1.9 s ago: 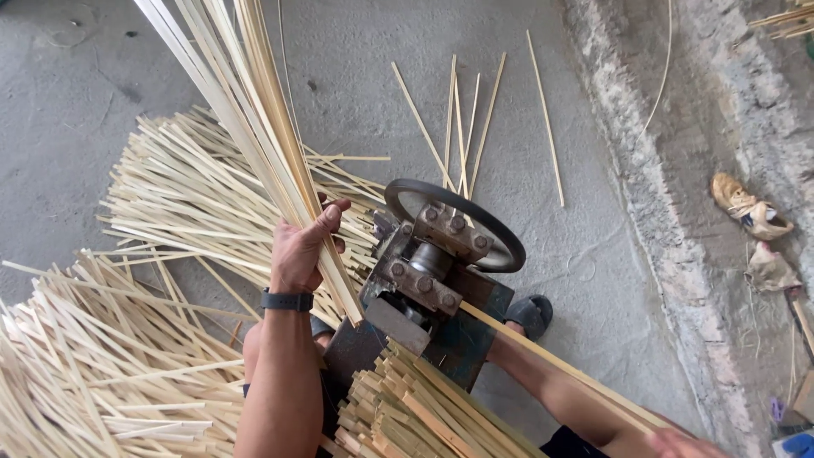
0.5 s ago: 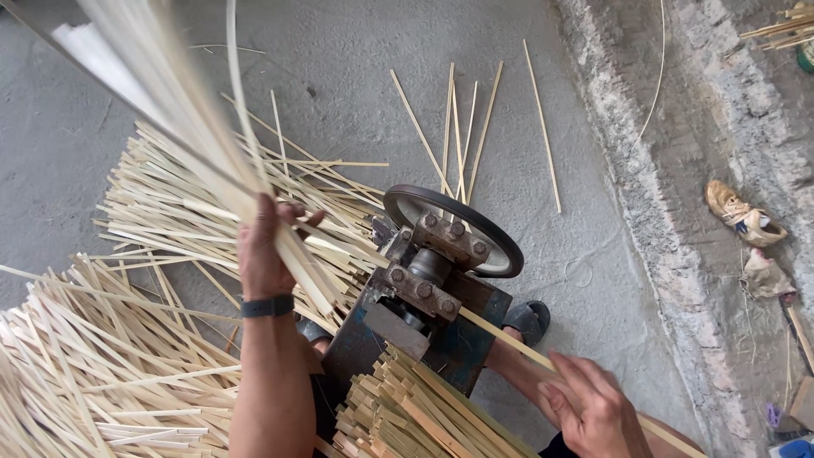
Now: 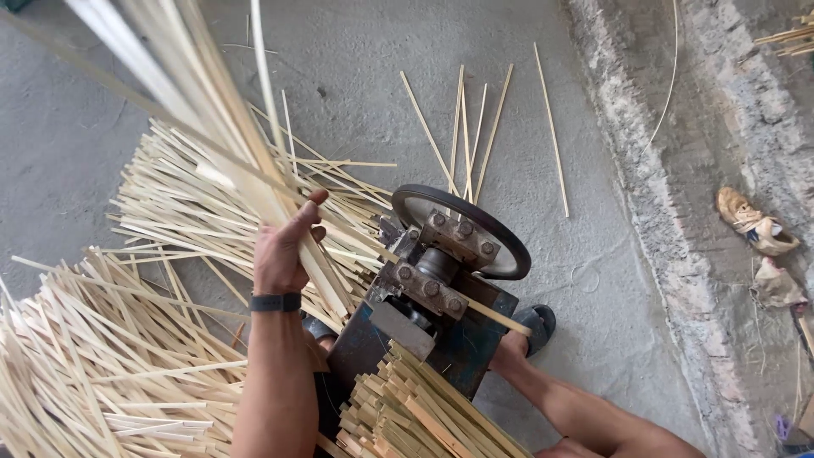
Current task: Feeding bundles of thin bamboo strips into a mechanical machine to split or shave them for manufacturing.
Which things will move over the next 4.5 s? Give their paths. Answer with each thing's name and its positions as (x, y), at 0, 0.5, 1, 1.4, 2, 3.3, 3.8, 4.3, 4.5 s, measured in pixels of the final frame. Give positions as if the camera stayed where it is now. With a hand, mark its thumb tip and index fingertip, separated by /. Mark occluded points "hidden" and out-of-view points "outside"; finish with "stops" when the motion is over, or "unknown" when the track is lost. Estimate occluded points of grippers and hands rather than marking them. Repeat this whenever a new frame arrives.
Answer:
thick bunch of pale shaved bamboo strips: (235, 146) (189, 173) outside (32, 429) stops
thin bamboo strip: hidden hidden hidden hidden hidden (553, 371) (492, 341) (218, 151) (160, 140)
thin bamboo strip: hidden hidden hidden hidden hidden hidden hidden (555, 388) (526, 365)
left hand: (310, 205)/(307, 191) (264, 214)/(269, 208) (104, 413)/(96, 426) (210, 311)/(196, 337) (322, 227)/(331, 228) (283, 217)/(265, 230) (327, 214)/(331, 204) (321, 214)/(337, 204) (276, 209)/(295, 197)

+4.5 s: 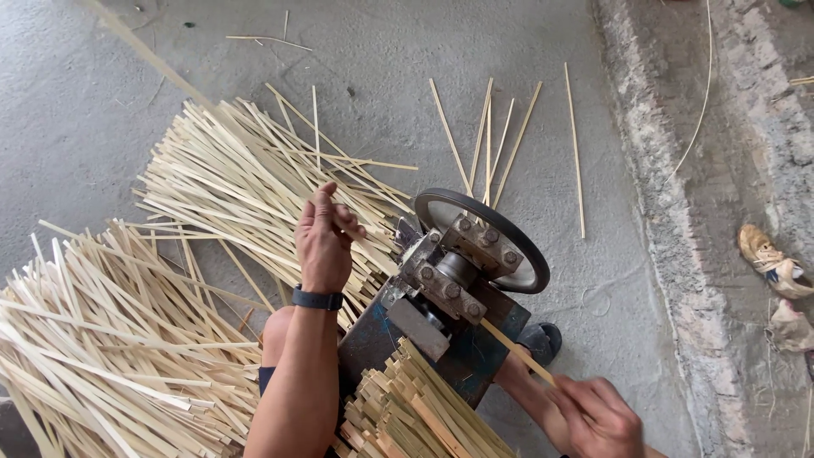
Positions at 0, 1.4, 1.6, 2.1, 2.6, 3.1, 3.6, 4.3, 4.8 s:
slim bunch of shaved bamboo strips: hidden (296, 127) (268, 129) (277, 159) (326, 155) (336, 153) (348, 146) (280, 122) (356, 149)
large bundle of tan bamboo slats: (410, 415) hidden (450, 426) (485, 457) stops
thin bamboo strip: (547, 377) (217, 116) (193, 123) hidden hidden hidden hidden hidden hidden
thin bamboo strip: hidden hidden hidden hidden hidden (621, 432) (585, 386) (234, 93) hidden
left hand: (320, 196)/(338, 187) (318, 186)/(333, 193) (296, 190)/(309, 201) (299, 207)/(319, 205) (341, 213)/(357, 211) (374, 215)/(373, 221) (378, 204)/(387, 214) (314, 174)/(342, 188) (386, 203)/(391, 218)

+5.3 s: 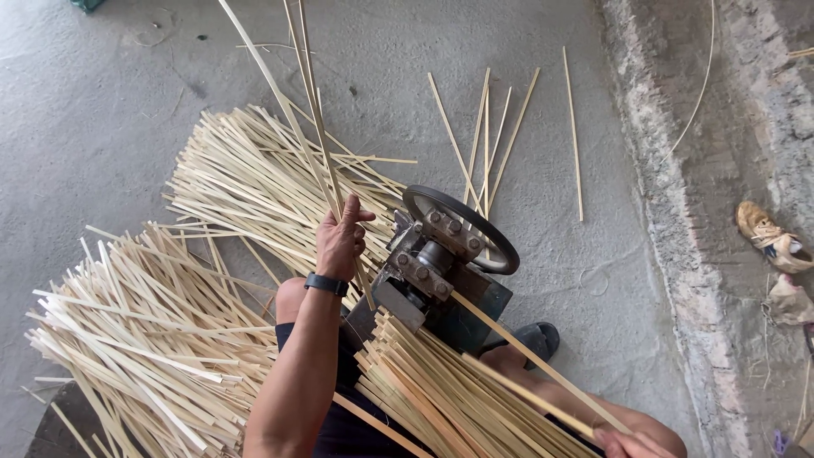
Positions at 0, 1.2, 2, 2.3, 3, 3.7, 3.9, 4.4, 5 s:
slim bunch of shaved bamboo strips: (320, 153) (286, 132) (323, 152) (317, 153) (332, 153) (268, 137) (302, 146) (321, 156) (267, 138)
thin bamboo strip: hidden (551, 368) (560, 372) (560, 372) (390, 232) hidden hidden hidden hidden
thin bamboo strip: hidden hidden hidden (603, 410) (583, 405) (528, 356) (520, 344) (243, 119) hidden
left hand: (350, 198)/(358, 208) (312, 170)/(330, 177) (349, 193)/(357, 202) (344, 194)/(352, 203) (352, 192)/(363, 200) (298, 173)/(317, 179) (335, 187)/(340, 195) (346, 191)/(355, 196) (297, 179)/(316, 181)

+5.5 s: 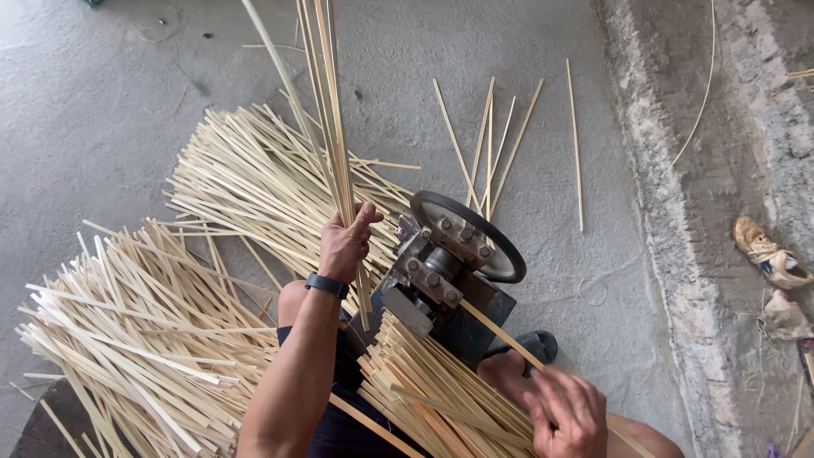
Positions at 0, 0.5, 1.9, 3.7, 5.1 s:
slim bunch of shaved bamboo strips: (337, 159) (347, 160) (276, 137) (286, 145) (304, 150)
thin bamboo strip: (547, 371) (564, 393) hidden hidden hidden
left hand: (368, 207)/(370, 210) (376, 207)/(379, 210) (308, 173)/(326, 180) (315, 183)/(333, 188) (332, 188)/(345, 193)
right hand: (532, 393)/(540, 372) (585, 413)/(589, 398) (524, 357)/(525, 347) (599, 434)/(591, 416) (614, 427)/(614, 422)

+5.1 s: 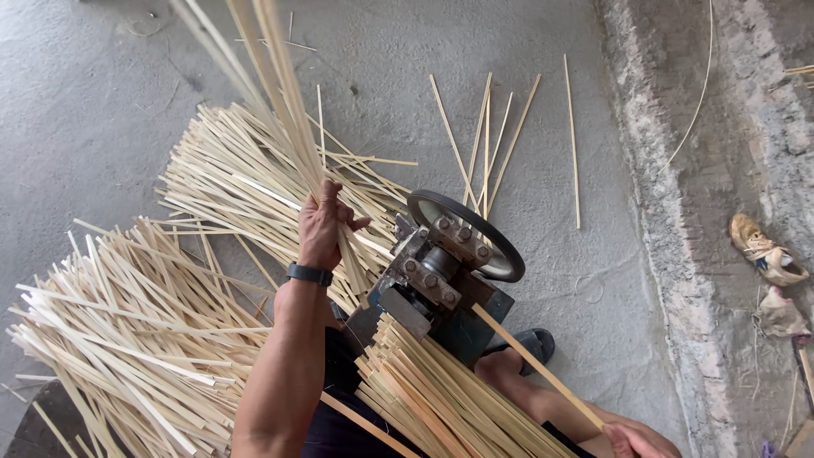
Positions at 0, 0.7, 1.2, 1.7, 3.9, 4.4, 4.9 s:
slim bunch of shaved bamboo strips: (299, 146) (340, 155) (339, 152) (285, 140) (286, 140) (332, 154) (334, 152)
thin bamboo strip: (572, 399) (526, 354) (235, 111) hidden hidden hidden hidden
thin bamboo strip: hidden hidden hidden hidden (575, 393) (525, 352) (234, 108)
left hand: (328, 186)/(342, 190) (368, 208)/(368, 207) (364, 201)/(368, 203) (320, 183)/(330, 188) (320, 185)/(331, 198) (363, 206)/(365, 207) (360, 202)/(364, 205)
right hand: (612, 424)/(612, 419) (510, 372)/(517, 358) (530, 412)/(534, 397) unknown

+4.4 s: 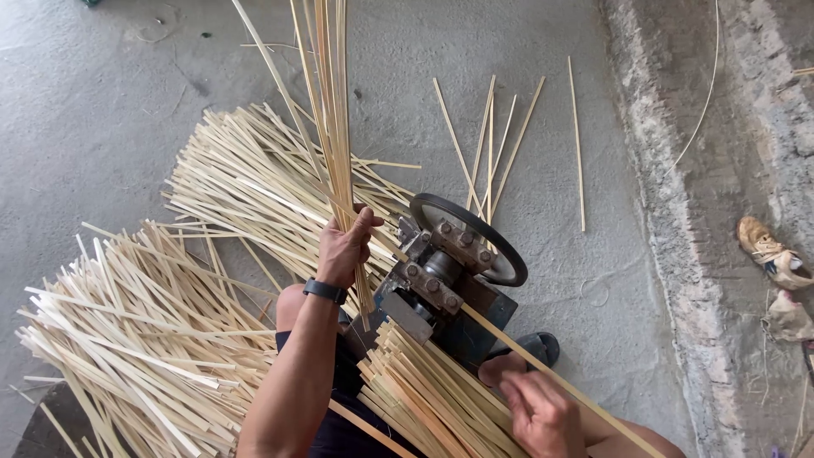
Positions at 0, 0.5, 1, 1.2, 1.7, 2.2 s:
slim bunch of shaved bamboo strips: (334, 159) (337, 157) (291, 148) (316, 161) (342, 154) (281, 143)
thin bamboo strip: (528, 358) (238, 114) hidden hidden hidden hidden
thin bamboo strip: hidden hidden (577, 403) (540, 364) (320, 187) hidden
left hand: (365, 211)/(367, 212) (362, 207)/(367, 210) (328, 196)/(335, 204) (358, 210)/(356, 209) (369, 208)/(374, 208) (320, 188)/(326, 195)
right hand: (510, 383)/(512, 367) (535, 431)/(536, 422) (604, 420)/(602, 408) (529, 386)/(537, 358) (529, 421)/(530, 417) (579, 397)/(580, 391)

